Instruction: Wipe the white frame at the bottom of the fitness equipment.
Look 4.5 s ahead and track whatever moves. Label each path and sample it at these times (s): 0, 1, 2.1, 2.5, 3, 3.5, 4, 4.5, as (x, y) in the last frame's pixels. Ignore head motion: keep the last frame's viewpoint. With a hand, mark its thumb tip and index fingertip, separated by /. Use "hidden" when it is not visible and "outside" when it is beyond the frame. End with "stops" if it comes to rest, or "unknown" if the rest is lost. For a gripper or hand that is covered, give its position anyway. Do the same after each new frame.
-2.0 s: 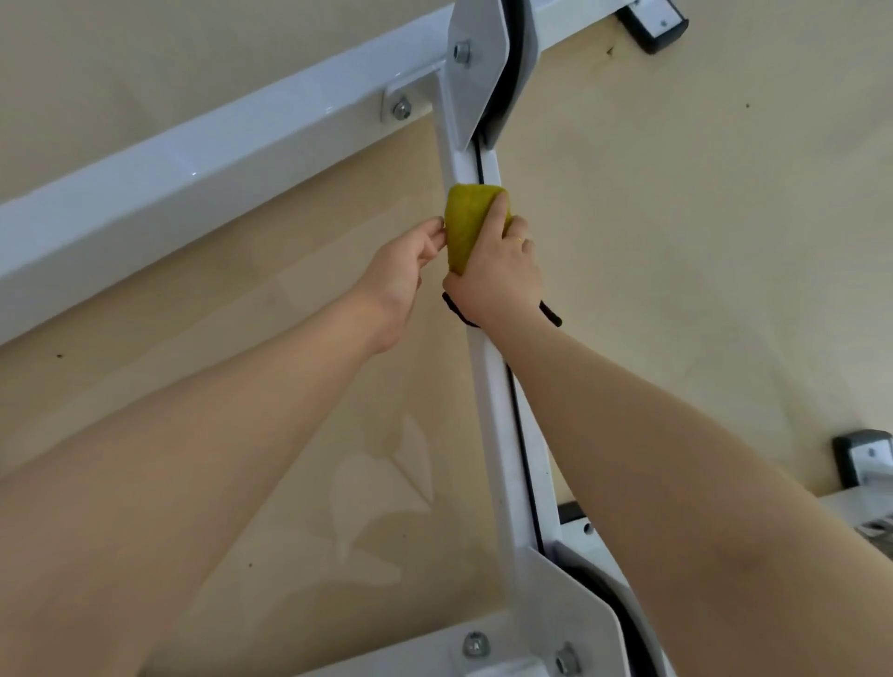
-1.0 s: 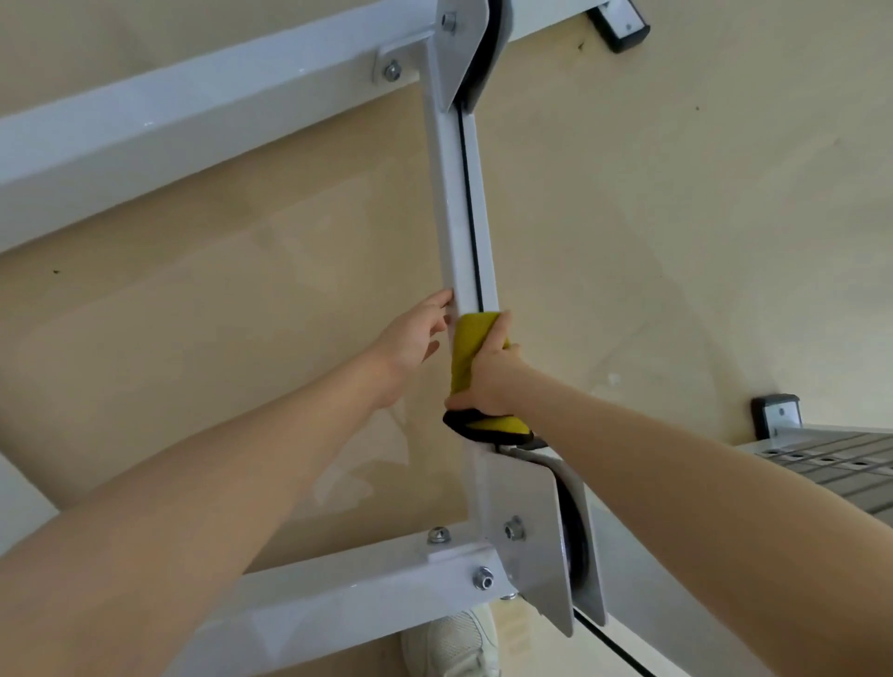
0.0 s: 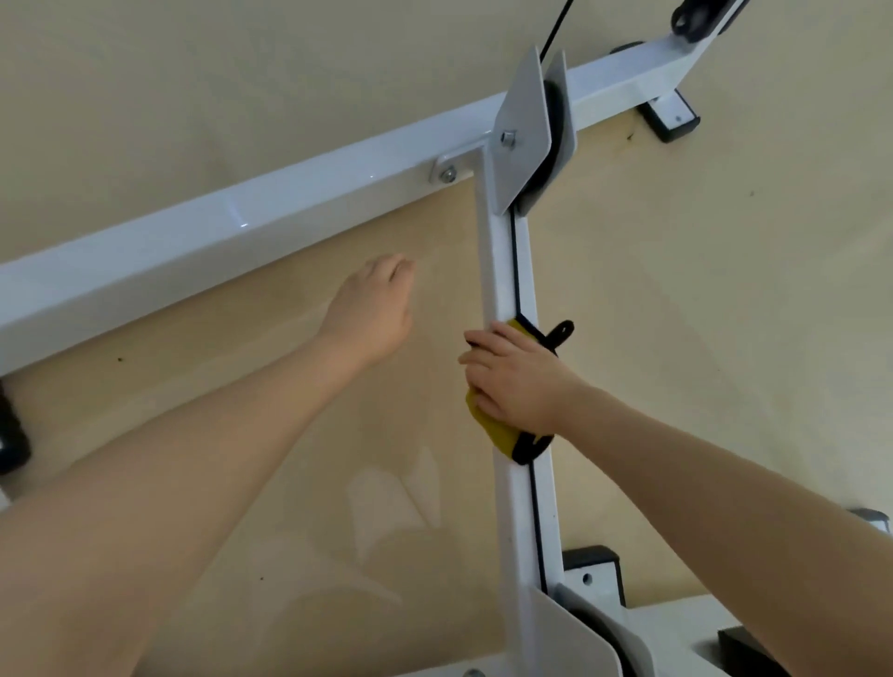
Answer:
yellow cloth with black trim: (508, 398) (499, 293) (516, 122) (489, 154) (558, 148) (553, 171) (488, 343) (493, 413)
left hand: (398, 301)/(410, 250) (317, 214)/(352, 158) (334, 215)/(355, 159) (345, 217)/(358, 160) (348, 231)/(357, 166) (343, 230)/(358, 163) (352, 286)/(364, 219) (469, 479)/(500, 467)
right hand: (479, 387)/(494, 389) (479, 341)/(491, 325) (507, 181)/(508, 151) (482, 215)/(472, 207) (586, 105)/(569, 89) (561, 161)/(579, 125) (462, 376)/(483, 375) (475, 473)/(464, 414)

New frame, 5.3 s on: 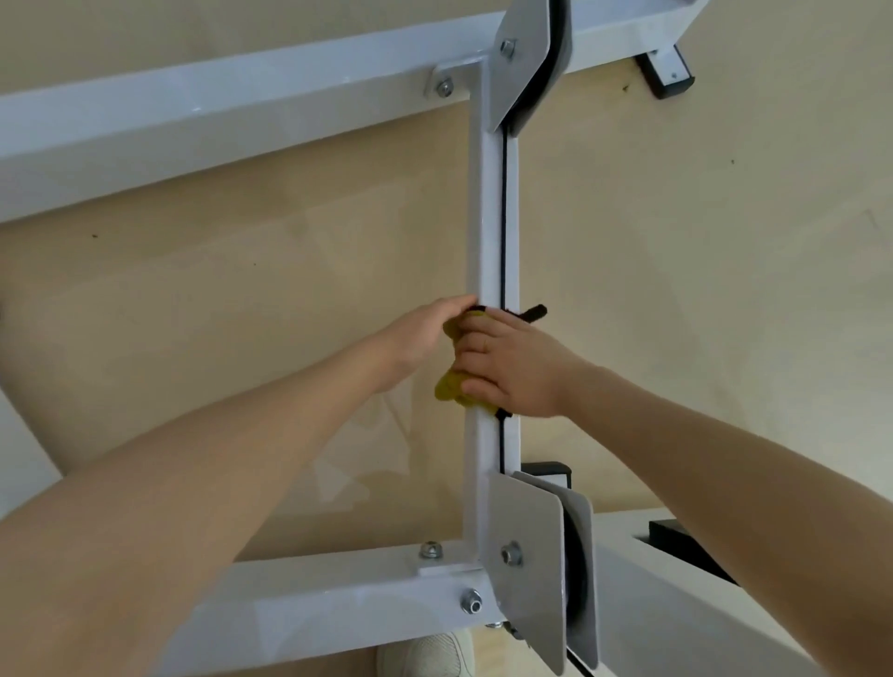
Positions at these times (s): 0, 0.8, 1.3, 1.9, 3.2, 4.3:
yellow cloth with black trim: (467, 360) (492, 161) (491, 216) (498, 355) (439, 486) outside
left hand: (453, 303)/(475, 294) (475, 252)/(481, 240) (489, 295)/(473, 239) (486, 414)/(472, 329) (273, 431)/(262, 369) outside
right hand: (459, 380)/(470, 375) (479, 176)/(505, 140) (486, 238)/(503, 194) (484, 392)/(516, 309) (432, 491)/(418, 488) outside

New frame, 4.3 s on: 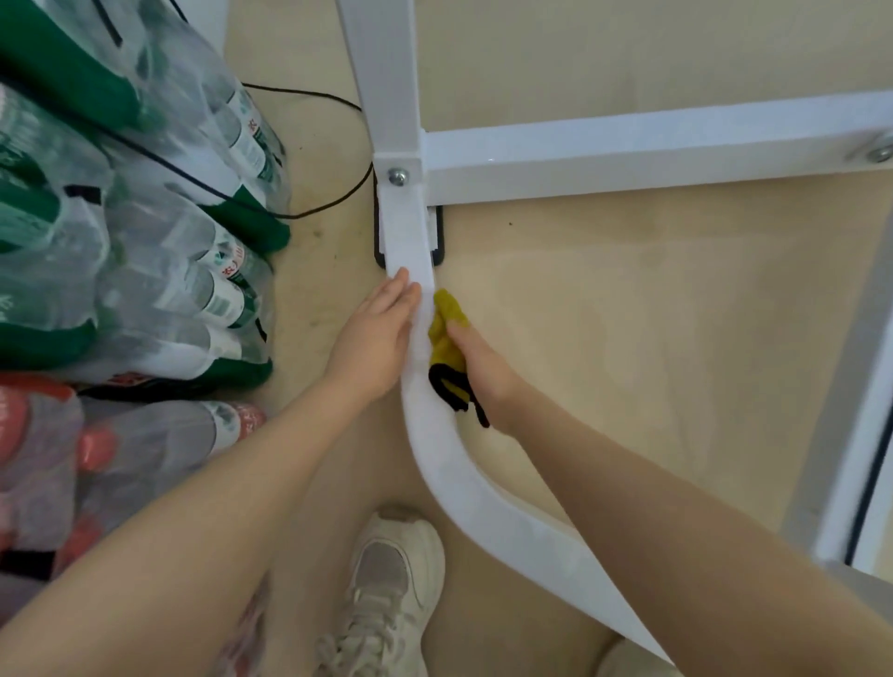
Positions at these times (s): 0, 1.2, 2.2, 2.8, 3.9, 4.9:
yellow cloth with black trim: (448, 352) (437, 278) (437, 286) (453, 376) (578, 525) (695, 583)
left hand: (406, 312)/(414, 272) (432, 336)/(413, 239) (430, 355)/(404, 263) (426, 354)/(402, 265) (507, 517)/(473, 442) (499, 518)/(480, 463)
right hand: (441, 316)/(416, 312) (417, 284)/(428, 254) (418, 321)/(439, 266) (432, 393)/(441, 355) (575, 557)/(558, 503) (684, 570)/(698, 593)

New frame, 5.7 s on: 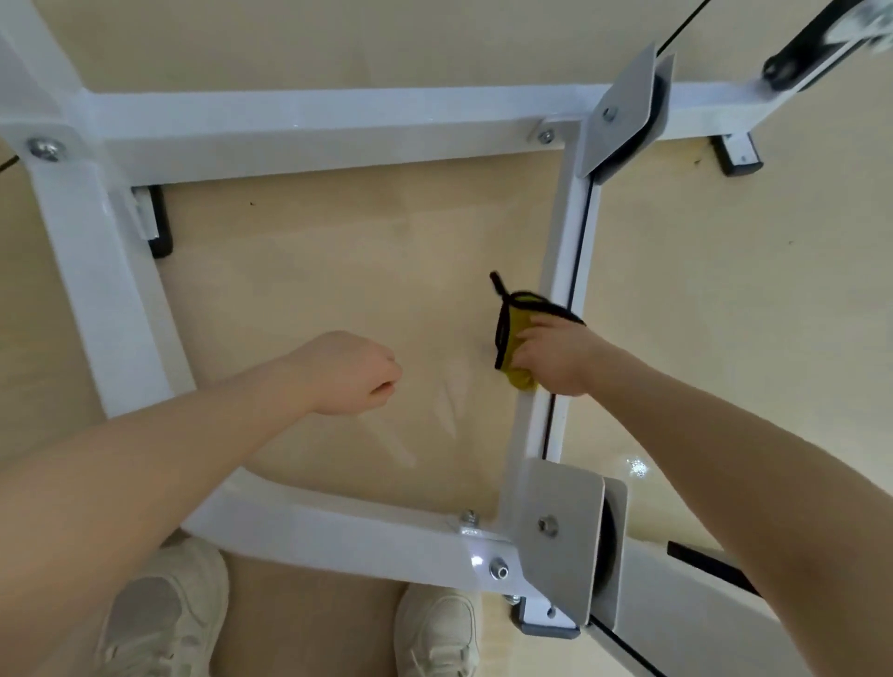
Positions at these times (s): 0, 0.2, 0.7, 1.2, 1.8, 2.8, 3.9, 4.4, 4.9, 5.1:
yellow cloth with black trim: (523, 332) (547, 277) (560, 212) (562, 183) (543, 129) (407, 148) (290, 152) (234, 158) (146, 159) (142, 154)
left hand: (406, 372)/(398, 371) (428, 317)/(420, 321) (415, 214)/(426, 215) (401, 133)/(434, 91) (384, 123)/(421, 90) (372, 119)/(414, 83) (191, 171)/(206, 100) (150, 174)/(173, 106) (89, 239)/(75, 178) (81, 241)/(66, 174)
right hand: (527, 367)/(513, 375) (536, 317)/(519, 314) (543, 245)/(528, 231) (545, 210)/(538, 195) (532, 142)/(534, 124) (426, 138)/(405, 119) (303, 144)/(285, 143) (244, 148)/(230, 144) (110, 171)/(130, 163) (142, 169)/(131, 163)

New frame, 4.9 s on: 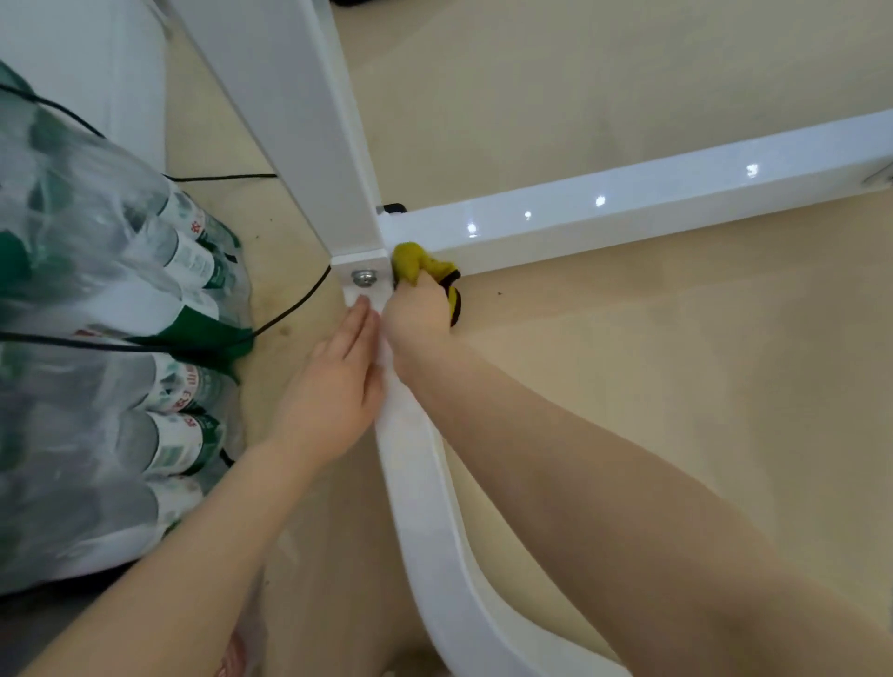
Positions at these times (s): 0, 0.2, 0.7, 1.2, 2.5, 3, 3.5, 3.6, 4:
yellow cloth with black trim: (426, 271) (427, 269) (445, 231) (412, 289) (399, 438) (391, 390) (301, 93) (313, 109) (304, 74)
left hand: (385, 357)/(375, 298) (378, 359)/(369, 295) (382, 356)/(369, 294) (371, 359)/(360, 296) (334, 432)/(332, 369) (295, 352)/(288, 277) (209, 132)/outside (209, 116)/outside (173, 74)/outside
right hand: (400, 288)/(409, 273) (427, 284)/(415, 277) (424, 273)/(406, 218) (392, 316)/(385, 283) (408, 514)/(391, 479) (392, 415)/(379, 401) (274, 126)/(253, 12) (316, 181)/(288, 35) (289, 81)/(289, 23)

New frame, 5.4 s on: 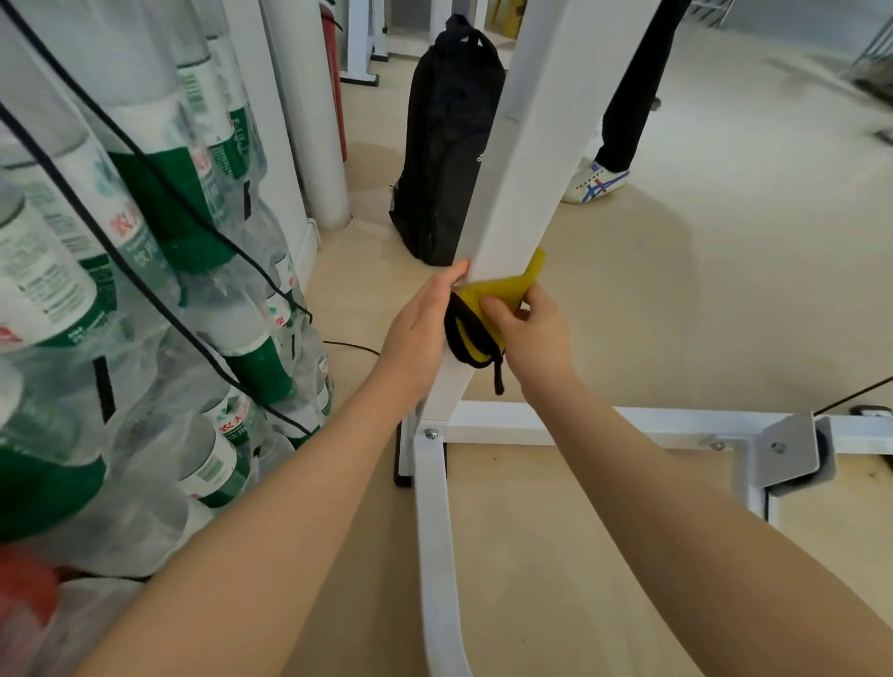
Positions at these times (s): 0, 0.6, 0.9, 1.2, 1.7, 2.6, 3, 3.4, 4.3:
yellow cloth with black trim: (491, 304) (504, 269) (539, 200) (539, 201) (571, 152) (598, 91) outside outside (510, 293)
left hand: (450, 276)/(473, 254) (440, 239)/(481, 255) (450, 192)/(470, 175) (455, 194)/(513, 194) (461, 145)/(501, 133) outside outside outside (376, 271)/(420, 278)
right hand: (485, 295)/(491, 284) (507, 253)/(515, 249) (539, 183)/(549, 180) (540, 185)/(553, 191) (540, 200)/(581, 106) (603, 133)/(565, 57) (624, 44)/outside outside (475, 274)/(480, 235)

